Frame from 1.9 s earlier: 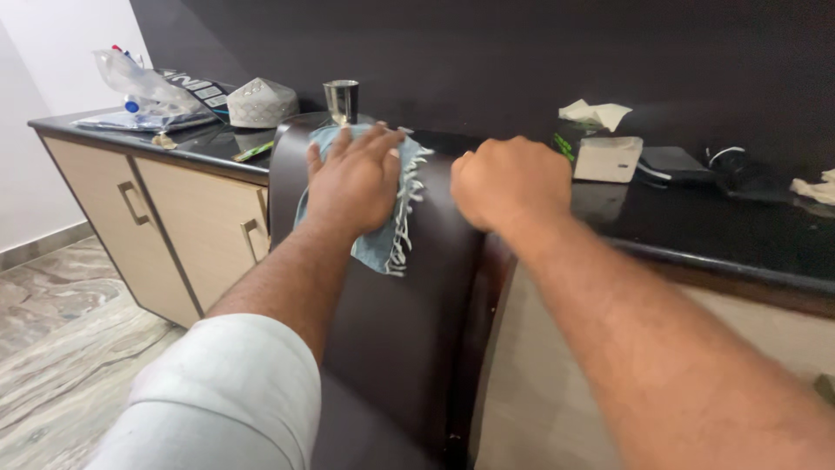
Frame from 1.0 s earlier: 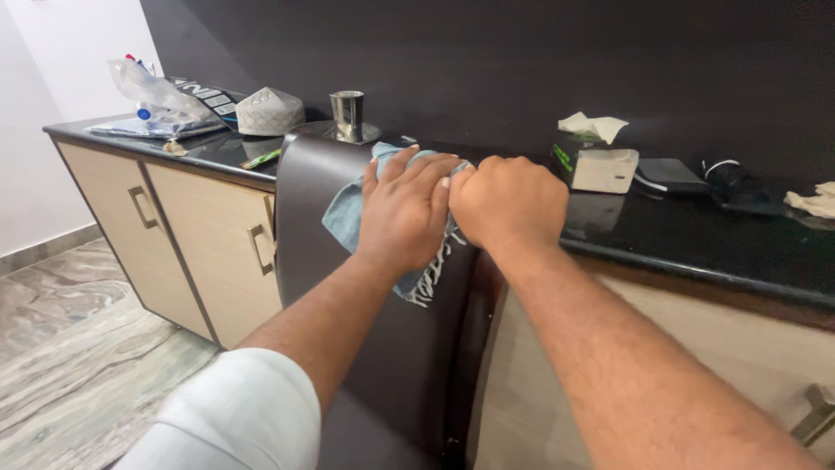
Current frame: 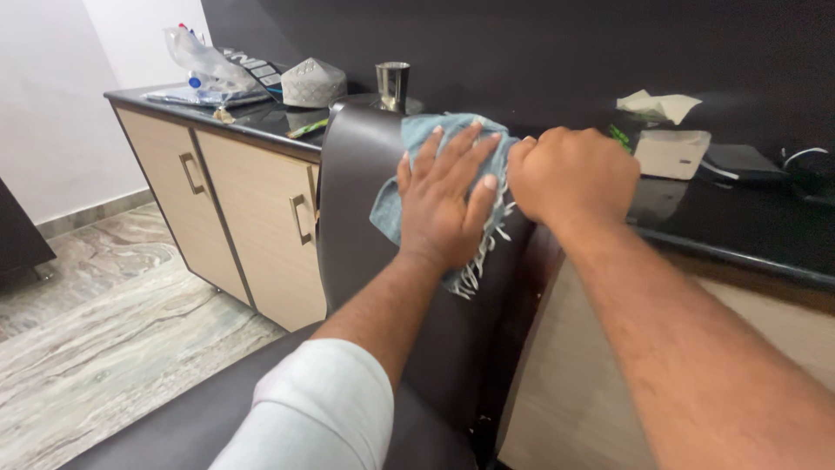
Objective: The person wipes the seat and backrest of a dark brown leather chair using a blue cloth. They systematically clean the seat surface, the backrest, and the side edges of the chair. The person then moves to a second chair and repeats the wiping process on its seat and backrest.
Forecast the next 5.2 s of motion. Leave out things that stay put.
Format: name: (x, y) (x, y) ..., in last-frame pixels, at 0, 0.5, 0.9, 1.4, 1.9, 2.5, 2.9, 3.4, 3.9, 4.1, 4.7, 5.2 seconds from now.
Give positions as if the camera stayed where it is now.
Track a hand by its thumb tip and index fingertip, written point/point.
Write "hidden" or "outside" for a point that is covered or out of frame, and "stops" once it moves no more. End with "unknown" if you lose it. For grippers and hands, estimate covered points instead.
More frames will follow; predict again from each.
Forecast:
blue fringed cloth: (444, 196) (398, 198) (454, 204) (362, 220) (355, 245) (350, 277) (436, 192) (366, 230) (440, 169) (375, 202) (416, 195) (361, 248)
left hand: (486, 181)/(489, 138) (427, 176)/(391, 152) (499, 201)/(493, 147) (387, 209)/(356, 183) (414, 218)/(377, 191) (377, 264)/(363, 231) (418, 181)/(400, 153) (405, 231)/(363, 213) (467, 197)/(452, 152) (399, 222)/(374, 187) (446, 224)/(440, 181) (386, 249)/(381, 248)
right hand: (531, 139)/(553, 168) (540, 136)/(558, 171) (539, 137)/(565, 162) (541, 136)/(568, 168) (543, 138)/(571, 171) (549, 140)/(576, 172) (546, 139)/(575, 166) (549, 138)/(576, 173) (550, 148)/(574, 168) (543, 139)/(573, 169) (547, 139)/(577, 163) (537, 134)/(562, 160)

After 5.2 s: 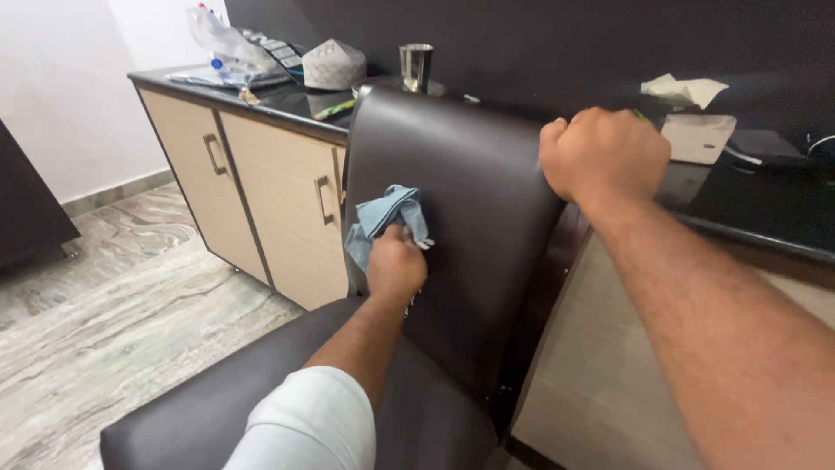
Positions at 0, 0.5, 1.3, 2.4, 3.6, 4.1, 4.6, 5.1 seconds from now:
blue fringed cloth: (388, 230) (460, 189) (437, 229) (371, 400) (389, 401) (384, 387) (375, 409) (365, 426)
left hand: (411, 231)/(406, 230) (482, 195)/(475, 199) (458, 216)/(453, 224) outside/(276, 422) outside/(273, 428) outside/(270, 429) outside/(274, 425) (305, 467)/(273, 423)
right hand: (563, 122)/(587, 147) (565, 119)/(587, 144) (562, 130)/(583, 158) (362, 438)/(381, 385) (388, 441)/(399, 383) (360, 417)/(390, 369) (361, 437)/(367, 394) (353, 464)/(352, 411)

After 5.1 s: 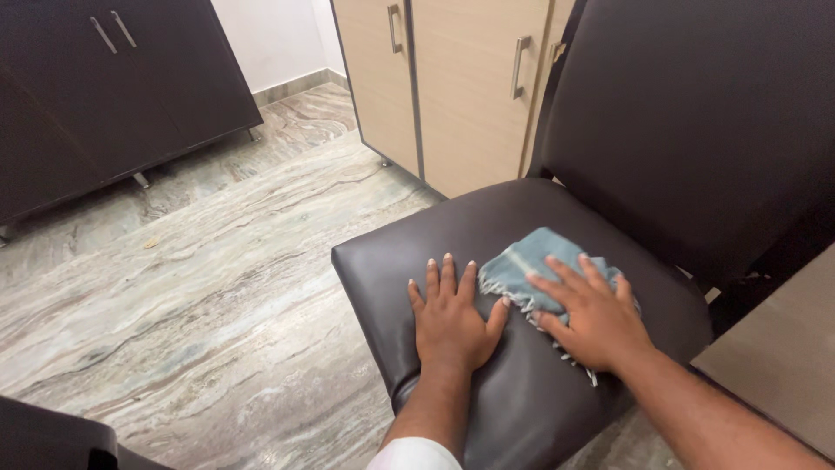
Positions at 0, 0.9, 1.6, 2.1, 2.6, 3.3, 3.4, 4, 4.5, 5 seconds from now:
blue fringed cloth: (551, 283) (516, 286) (461, 278) (443, 291) (451, 289) (411, 271) (409, 267) (420, 266) (433, 270) (438, 282)
left hand: (501, 301)/(467, 263) (480, 293)/(476, 271) (479, 281)/(474, 249) (465, 304)/(466, 268) (473, 311)/(445, 253) (434, 265)/(370, 257) (427, 268)/(368, 260) (446, 285)/(438, 246) (462, 273)/(435, 236) (451, 289)/(425, 247)
right hand: (538, 313)/(535, 270) (542, 306)/(570, 275) (531, 307)/(556, 253) (523, 313)/(532, 270) stops

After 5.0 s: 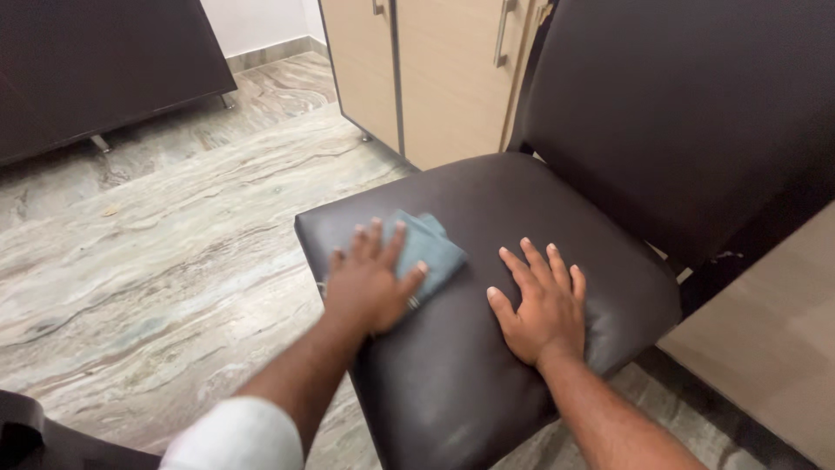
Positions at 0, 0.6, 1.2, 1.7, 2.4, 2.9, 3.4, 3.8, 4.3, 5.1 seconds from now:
blue fringed cloth: (407, 258) (450, 248) (501, 253) (507, 256) (554, 295) (545, 254) (541, 258) (544, 251) (543, 237) (538, 265)
left hand: (420, 265)/(395, 221) (477, 255)/(454, 213) (436, 286)/(401, 253) (440, 289)/(409, 251) stops
right hand: (490, 291)/(503, 250) (486, 291)/(512, 237) (511, 290)/(526, 270) (460, 276)/(456, 238) (488, 309)/(491, 261) (479, 266)/(486, 226) (482, 275)/(484, 232) (482, 264)/(491, 225) (479, 250)/(487, 212) (472, 287)/(479, 240)

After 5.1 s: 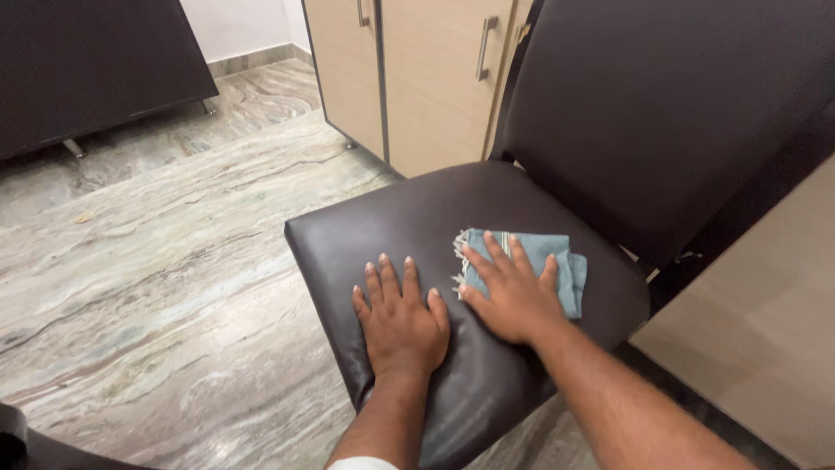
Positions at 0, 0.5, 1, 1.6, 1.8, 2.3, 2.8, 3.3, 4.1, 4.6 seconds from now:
blue fringed cloth: (522, 272) (519, 256) (523, 283) (517, 256) (516, 252) (522, 290) (515, 260) (509, 293) (591, 298) (573, 380)
left hand: (431, 296)/(403, 264) (432, 297)/(403, 265) (431, 296)/(403, 264) (433, 296)/(405, 264) (435, 296)/(407, 265) (434, 299)/(405, 267) (433, 299)/(406, 266) (429, 299)/(401, 267) (426, 294)/(396, 262) (481, 323)/(421, 281)
right hand: (461, 294)/(467, 250) (463, 273)/(470, 233) (465, 304)/(473, 258) (459, 277)/(466, 234) (460, 274)/(468, 233) (459, 306)/(470, 260) (453, 271)/(466, 233) (450, 310)/(455, 261) (536, 296)/(569, 269) (604, 351)/(587, 343)

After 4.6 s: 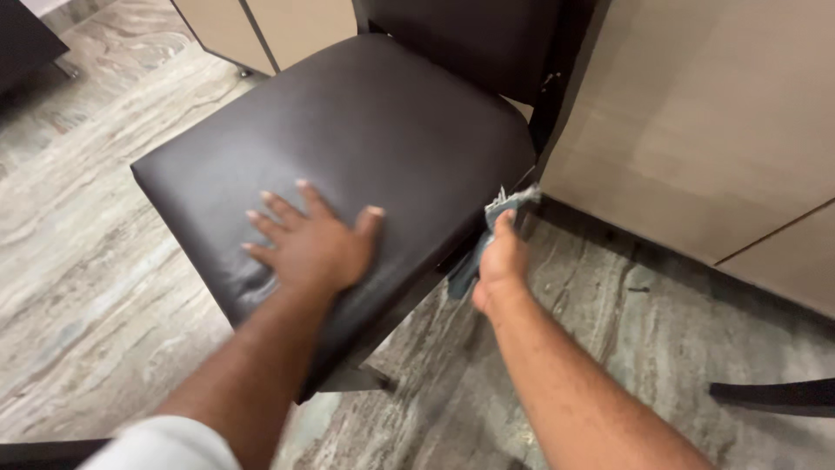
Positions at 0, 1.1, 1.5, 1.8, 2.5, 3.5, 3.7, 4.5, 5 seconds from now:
blue fringed cloth: (487, 243) (480, 211) (515, 202) (467, 253) (492, 233) (374, 345) (375, 345) (280, 350) (308, 358)
left hand: (363, 204)/(294, 176) (385, 216)/(318, 179) (383, 218)/(317, 183) (384, 219)/(318, 182) (383, 218)/(316, 182) (288, 364)/(338, 378) (323, 357)/(365, 384) (271, 344)/(305, 324) (231, 372)/(297, 323)
right hand: (508, 205)/(499, 205) (473, 218)/(501, 200) (538, 179)/(513, 167) (431, 257)/(481, 238) (490, 218)/(476, 236) (429, 286)/(368, 291) (427, 297)/(374, 302) (414, 305)/(367, 324) (474, 297)/(423, 314)

